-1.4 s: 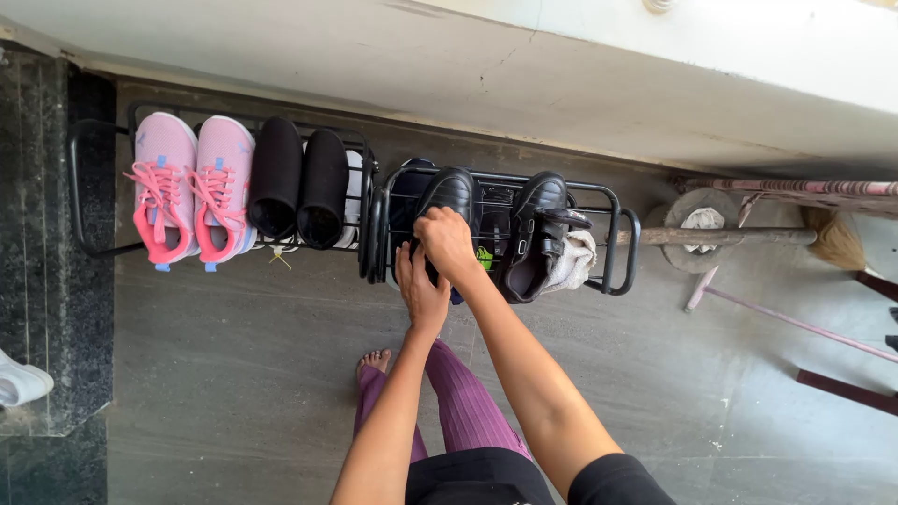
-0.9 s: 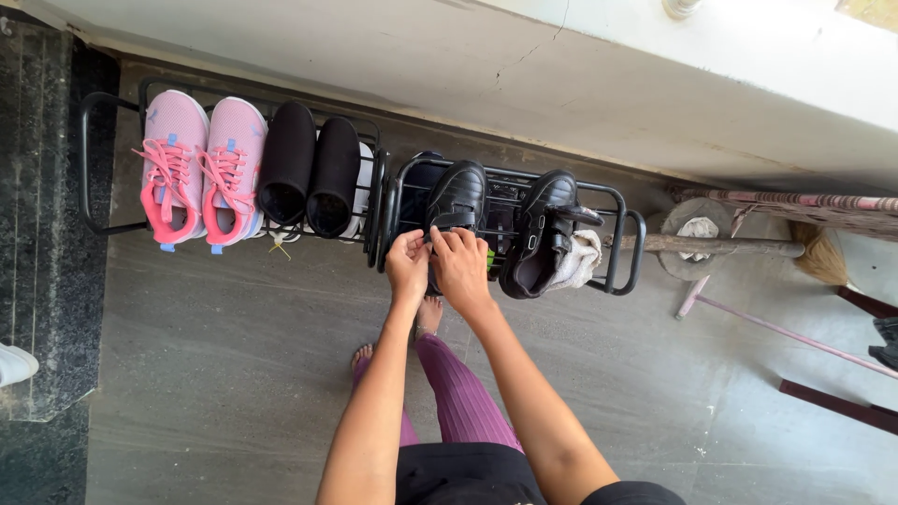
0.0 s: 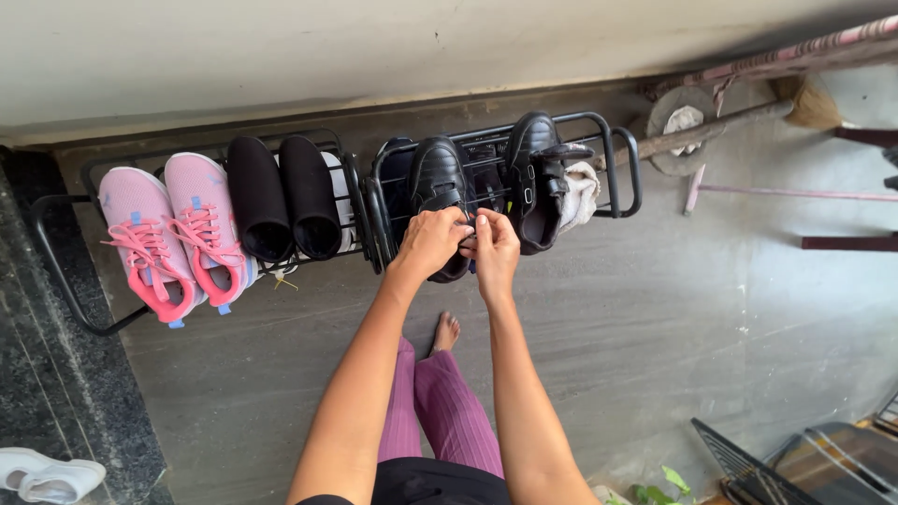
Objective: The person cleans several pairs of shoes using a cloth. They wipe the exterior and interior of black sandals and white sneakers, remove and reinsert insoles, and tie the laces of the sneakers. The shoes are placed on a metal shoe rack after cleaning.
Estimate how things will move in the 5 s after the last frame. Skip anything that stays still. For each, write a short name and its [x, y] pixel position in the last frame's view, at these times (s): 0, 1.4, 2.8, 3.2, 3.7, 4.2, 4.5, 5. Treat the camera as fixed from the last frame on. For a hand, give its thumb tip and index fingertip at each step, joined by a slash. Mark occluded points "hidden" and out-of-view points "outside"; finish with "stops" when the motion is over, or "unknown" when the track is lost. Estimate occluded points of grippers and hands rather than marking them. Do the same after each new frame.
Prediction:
black velcro-strap shoe: [441, 205] [474, 368] outside [548, 484] outside [553, 483] [527, 446] [453, 291]
left hand: [469, 227]/[463, 223] [480, 373]/[473, 379] outside [517, 491]/[496, 483] [527, 496]/[516, 485] [526, 488]/[531, 479] [510, 445]/[524, 439] [445, 308]/[422, 272]
right hand: [482, 215]/[476, 210] [507, 392]/[508, 371] [596, 494]/[593, 473] [585, 502]/[593, 486] [573, 497]/[584, 490] [560, 459]/[590, 441] [539, 420]/[554, 398] [469, 305]/[480, 269]

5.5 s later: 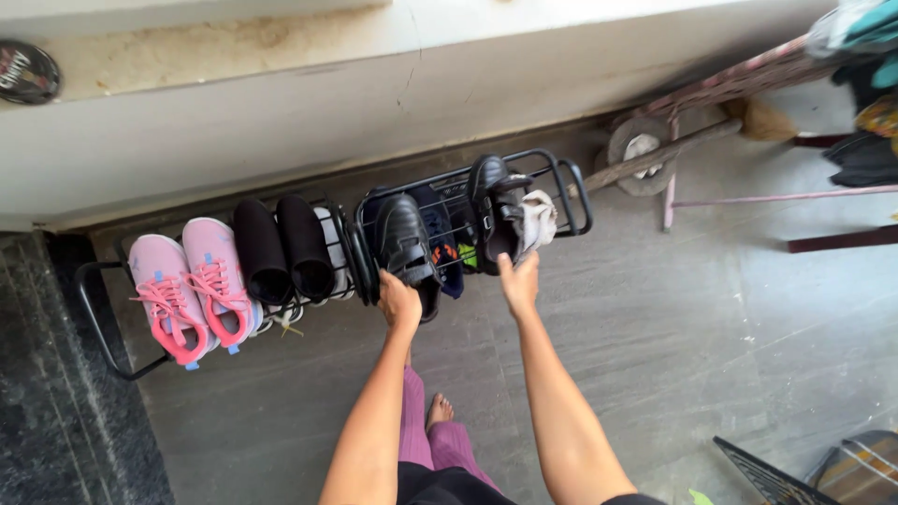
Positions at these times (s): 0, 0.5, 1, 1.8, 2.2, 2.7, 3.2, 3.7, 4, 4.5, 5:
black velcro-strap shoe: [497, 213] [498, 222] [471, 289] [510, 428] [552, 470] [588, 504] [595, 463] [553, 484] outside outside outside
left hand: [404, 284]/[381, 270] [424, 276]/[380, 272] [503, 325]/[480, 318] [513, 448]/[521, 424] outside/[546, 491] outside [543, 491]/[556, 428] [503, 486]/[510, 445] [468, 488]/[477, 445] outside/[504, 497] outside
right hand: [498, 255]/[533, 245] [499, 271]/[502, 263] [485, 352]/[486, 339] [512, 475]/[545, 432] [593, 451]/[588, 433] [682, 494]/[666, 480] outside outside outside outside outside

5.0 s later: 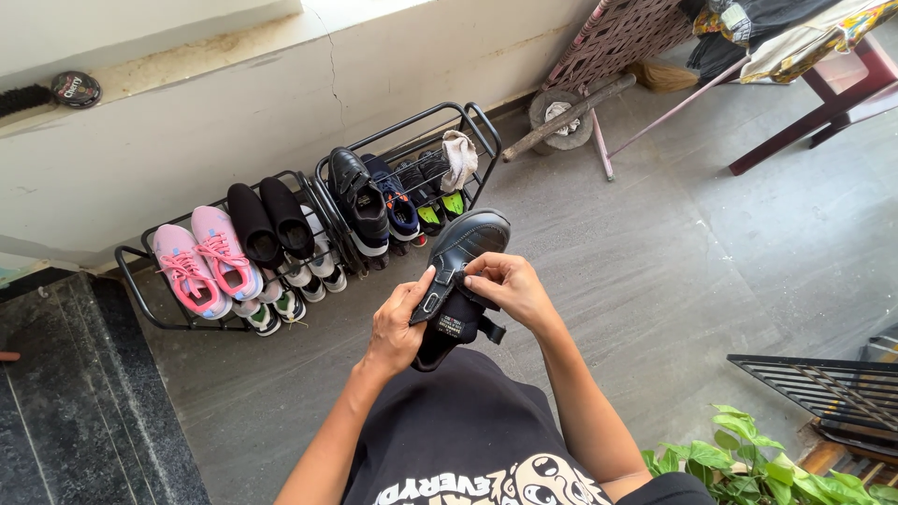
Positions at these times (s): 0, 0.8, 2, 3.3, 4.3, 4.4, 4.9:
black velcro-strap shoe: [457, 283] [450, 294] [435, 283] [422, 276] [406, 271] [400, 273] [379, 260]
left hand: [426, 312]/[432, 266] [421, 310]/[439, 275] [411, 301]/[413, 254] [408, 301]/[420, 261] [391, 310]/[355, 262] [386, 312]/[361, 267] [376, 291]/[357, 270]
right hand: [468, 279]/[467, 278] [455, 290]/[447, 275] [464, 318]/[453, 305] [435, 302]/[423, 286] [413, 295]/[425, 290] [413, 285]/[422, 283] [427, 276]/[424, 272]

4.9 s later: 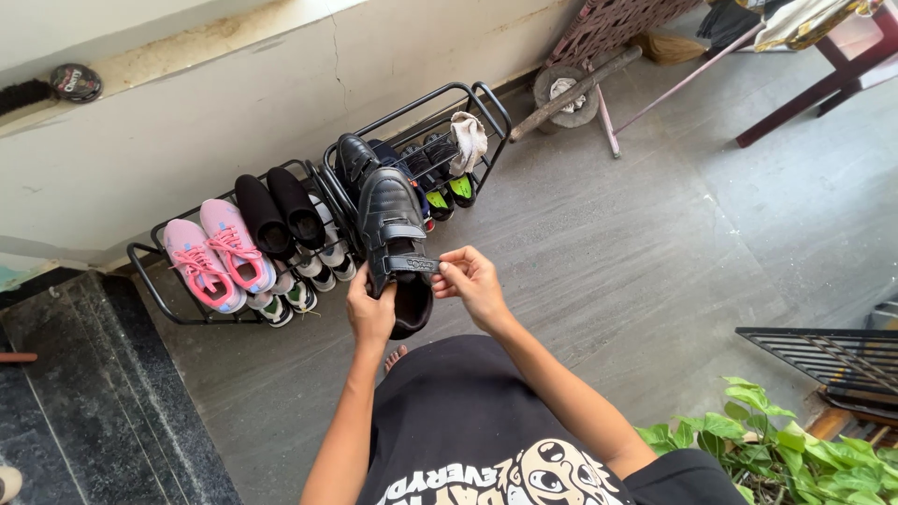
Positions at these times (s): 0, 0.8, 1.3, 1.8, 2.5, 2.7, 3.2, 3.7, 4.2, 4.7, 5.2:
black velcro-strap shoe: [358, 166] [358, 166] [358, 166] [368, 184] [409, 198] [398, 183] [448, 231] [464, 211] [446, 165] [432, 157] [439, 163]
black velcro-strap shoe: [394, 250] [383, 277] [436, 222] [412, 182] [440, 213] [428, 195] [474, 233] [481, 194] [462, 155] [463, 155] [464, 147]
off-white cleaning cloth: [467, 142] [467, 142] [467, 142] [467, 142] [467, 142] [467, 142] [467, 142] [467, 142] [467, 142] [467, 142] [483, 124]
left hand: [393, 281]/[373, 261] [384, 292]/[375, 289] [392, 245]/[400, 257] [394, 234]/[386, 246] [445, 263]/[425, 268] [432, 246]/[413, 251] [477, 297]/[457, 305] [494, 280]/[472, 285] [475, 217]/[457, 228] [456, 200]/[441, 212] [453, 204]/[450, 228]
right hand: [444, 263]/[441, 260] [397, 302]/[428, 259] [448, 250]/[455, 238] [429, 201]/[429, 192] [464, 237]/[461, 221] [453, 219]/[449, 208] [504, 248]/[495, 238] [490, 202]/[487, 194] [487, 181]/[485, 176] [493, 173]/[498, 172] [496, 117]/[495, 118]

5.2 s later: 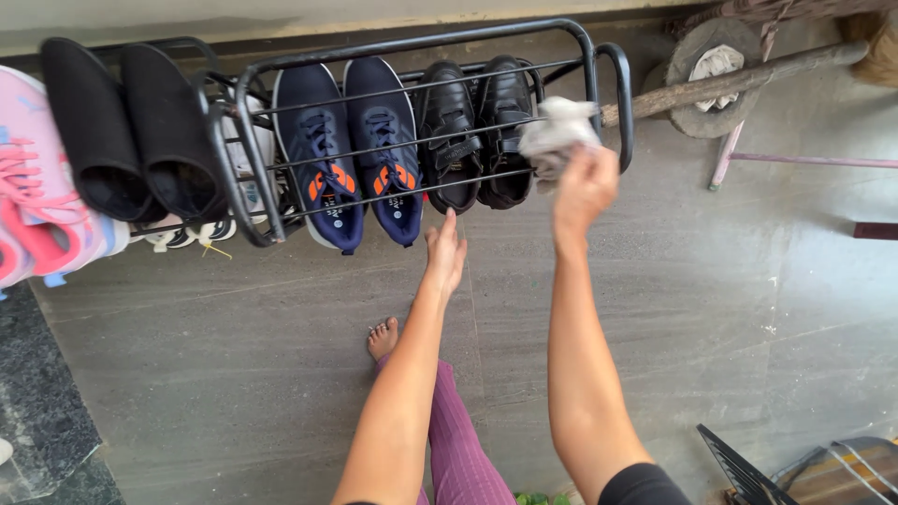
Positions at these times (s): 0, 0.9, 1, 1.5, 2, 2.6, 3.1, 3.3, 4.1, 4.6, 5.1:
off-white cleaning cloth: [558, 137] [337, 410] [289, 440] outside outside outside outside outside outside outside outside
left hand: [451, 212]/[435, 225] [259, 447]/[240, 418] [232, 486]/[203, 448] outside outside outside outside outside outside outside outside
right hand: [588, 142]/[585, 140] [297, 457]/[322, 447] [252, 500]/[281, 482] outside outside outside outside outside outside outside outside

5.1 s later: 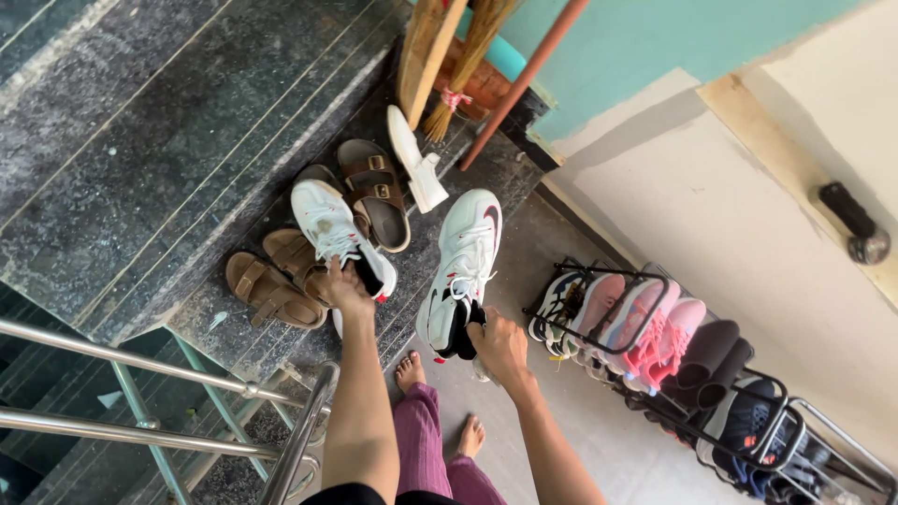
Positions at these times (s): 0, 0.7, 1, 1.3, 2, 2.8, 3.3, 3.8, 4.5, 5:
off-white cleaning cloth: [481, 370] outside outside outside outside outside outside outside outside outside
white sneaker with dark swoosh: [462, 275] [635, 463] outside outside outside outside outside outside outside outside
white sneaker with dark swoosh: [341, 238] [558, 400] [638, 500] outside [801, 479] [794, 493] stops
left hand: [331, 263]/[339, 253] [535, 419]/[530, 405] [618, 502]/[615, 486] outside outside/[773, 482] outside outside outside outside outside
right hand: [476, 325]/[484, 321] outside outside outside outside outside outside outside outside outside

